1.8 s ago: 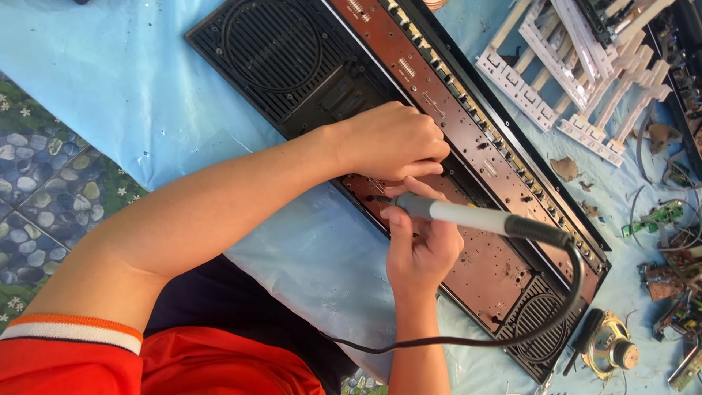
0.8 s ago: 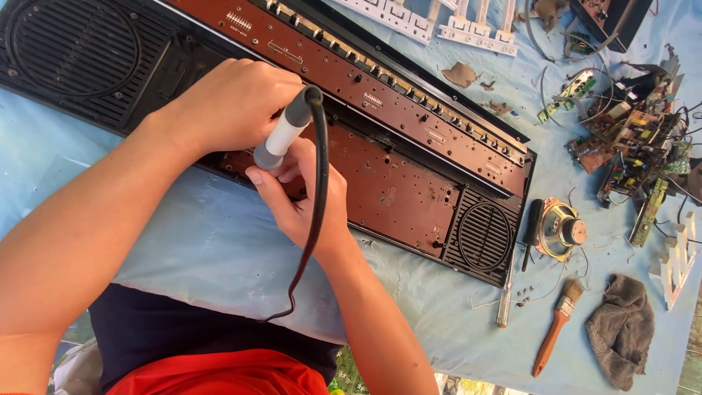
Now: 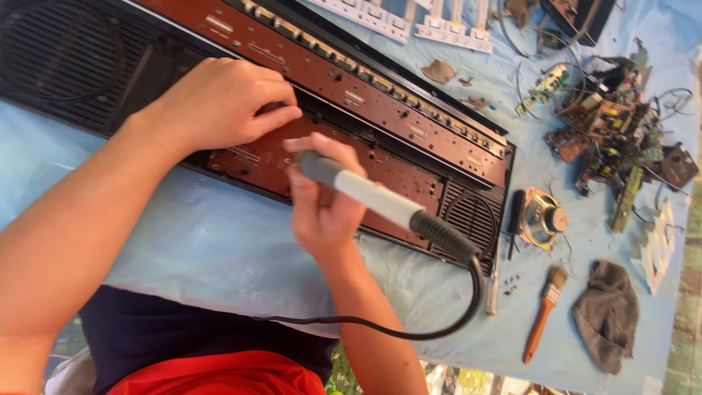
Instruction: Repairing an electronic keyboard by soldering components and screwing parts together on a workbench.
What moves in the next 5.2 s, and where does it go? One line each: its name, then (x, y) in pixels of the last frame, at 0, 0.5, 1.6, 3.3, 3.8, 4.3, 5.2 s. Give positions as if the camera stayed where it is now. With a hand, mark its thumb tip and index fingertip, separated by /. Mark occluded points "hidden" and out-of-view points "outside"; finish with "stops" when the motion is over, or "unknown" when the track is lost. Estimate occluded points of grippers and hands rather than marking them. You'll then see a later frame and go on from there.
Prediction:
white and grey corded soldering iron: (356, 188) (292, 128) outside outside stops
left hand: (294, 112)/(286, 110) (177, 136)/(223, 166) outside (52, 288)/(55, 290) (57, 285)/(55, 283) outside (367, 164)/(369, 165)
right hand: (300, 170)/(313, 141) (329, 134)/(331, 116) (275, 167)/(295, 132) (340, 379)/(336, 390) unknown

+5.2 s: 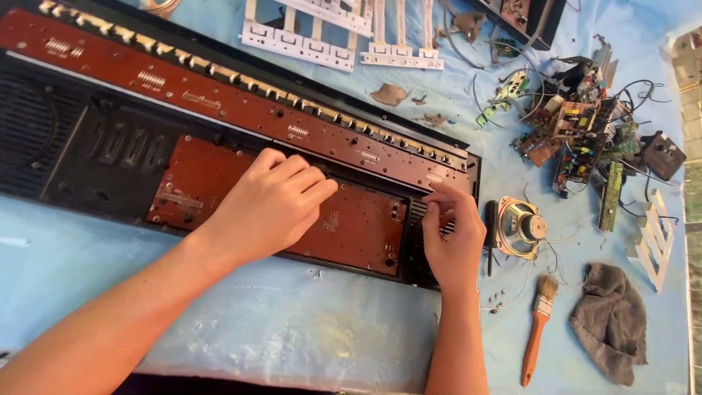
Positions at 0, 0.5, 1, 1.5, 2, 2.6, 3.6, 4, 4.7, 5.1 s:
black screwdriver: (490, 235) (490, 235) (490, 235) (490, 235) (490, 235) (490, 235) (491, 226) (517, 220) (487, 209) (484, 210)
left hand: (316, 197)/(318, 198) (290, 154)/(281, 158) (312, 191)/(292, 200) (308, 197)/(286, 211) (311, 201)/(283, 212) (315, 198)/(288, 205) (311, 193)/(284, 208) stops
right hand: (435, 203)/(433, 188) (416, 203)/(424, 185) (421, 200)/(422, 190) (418, 204)/(417, 193) (417, 209)/(414, 198) (421, 204)/(415, 196) (485, 227)/(504, 213) (525, 224)/(570, 203) (494, 209)/(526, 192) (487, 211)/(522, 196)

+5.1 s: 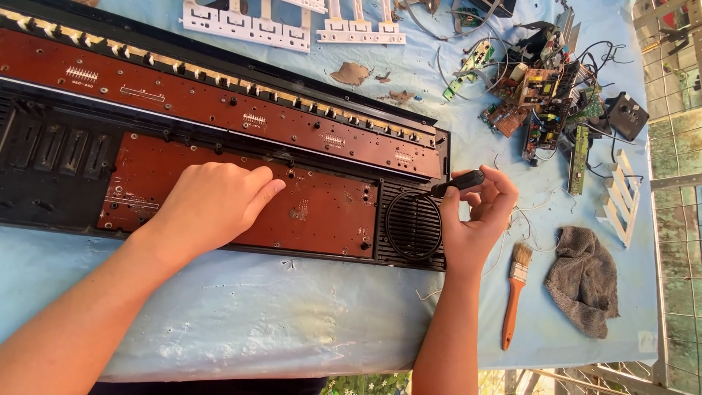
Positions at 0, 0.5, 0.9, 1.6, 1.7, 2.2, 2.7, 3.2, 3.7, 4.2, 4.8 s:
black screwdriver: (451, 187) (454, 193) (457, 197) (458, 199) (451, 199) (455, 202) (464, 209) (453, 209) (449, 211) (459, 215) (445, 216)
right hand: (454, 186)/(486, 169) (462, 193)/(489, 175) (467, 197)/(491, 177) (466, 199)/(488, 177) (463, 198)/(482, 177) (469, 201)/(487, 179) (474, 206)/(492, 183) (466, 205)/(479, 184) (462, 208)/(473, 185) (470, 209)/(484, 186) (457, 211)/(463, 187)

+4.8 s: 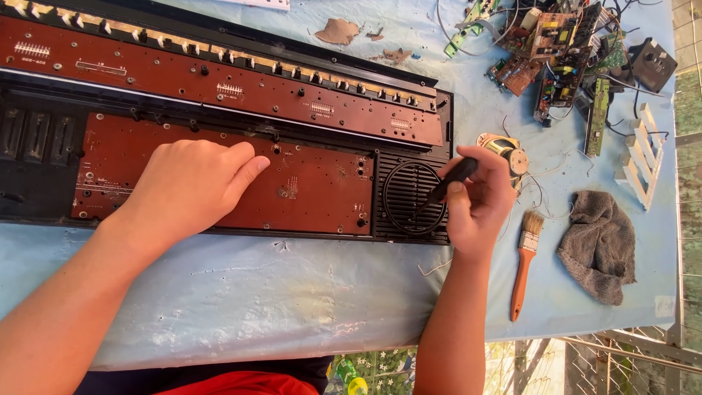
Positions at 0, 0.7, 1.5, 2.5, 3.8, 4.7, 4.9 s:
black screwdriver: (445, 187) (452, 196) (435, 193) (445, 168) (439, 175) (472, 181) (457, 186)
right hand: (458, 181)/(465, 154) (463, 190)/(468, 164) (448, 184)/(447, 165) (473, 157)/(486, 150) (479, 160)/(492, 150) (464, 162)/(476, 149) (508, 156)/(511, 149)

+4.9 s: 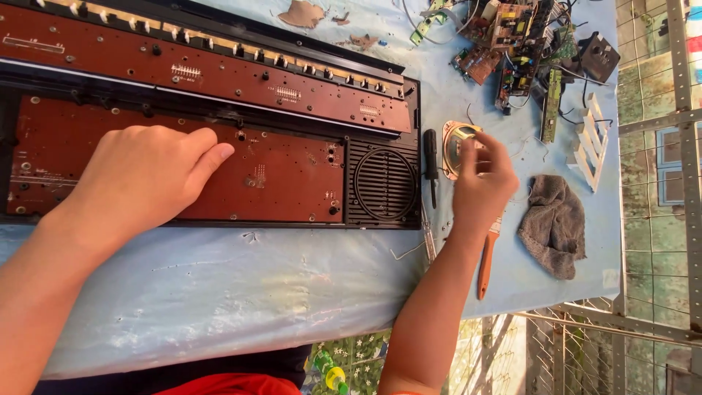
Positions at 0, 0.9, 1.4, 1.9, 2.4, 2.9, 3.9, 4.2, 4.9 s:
clear tester screwdriver with gold cap: (429, 239) (429, 239) (459, 211) (364, 119) (364, 137) (367, 151) (353, 155) (350, 148) (354, 145)
left hand: (224, 151)/(185, 170) (215, 144)/(186, 166) (218, 143)/(195, 164) (218, 147)/(198, 162) (218, 145)/(198, 162) (219, 144)/(200, 163) (225, 146)/(203, 156) (229, 146)/(201, 160) (222, 153)/(194, 171)
right hand: (471, 143)/(474, 137) (431, 258)/(445, 255) (483, 224)/(491, 213) (373, 107)/(375, 86) (361, 125)/(362, 120) (365, 136)/(375, 135) (327, 143)/(347, 148) (325, 135)/(341, 154) (335, 138)/(341, 150)

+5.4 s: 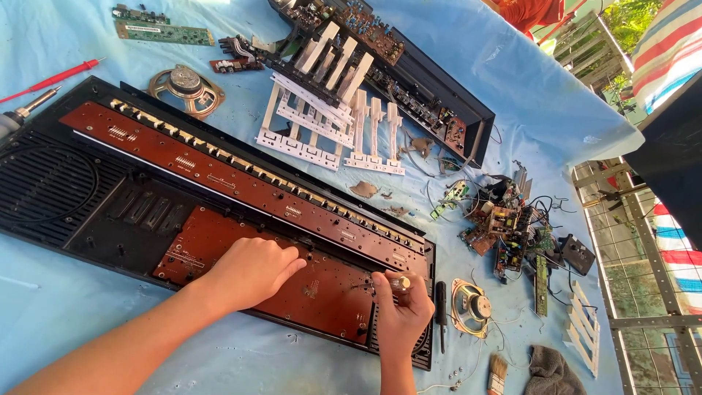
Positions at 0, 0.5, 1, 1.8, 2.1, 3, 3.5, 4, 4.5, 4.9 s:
right hand: (378, 275)/(383, 278) (389, 275)/(380, 254) (375, 278)/(382, 284) (368, 280)/(375, 278) (366, 278)/(375, 279) (381, 272)/(387, 273) (374, 273)/(390, 280) (375, 273)/(394, 284) (381, 269)/(394, 285) (372, 275)/(386, 289)

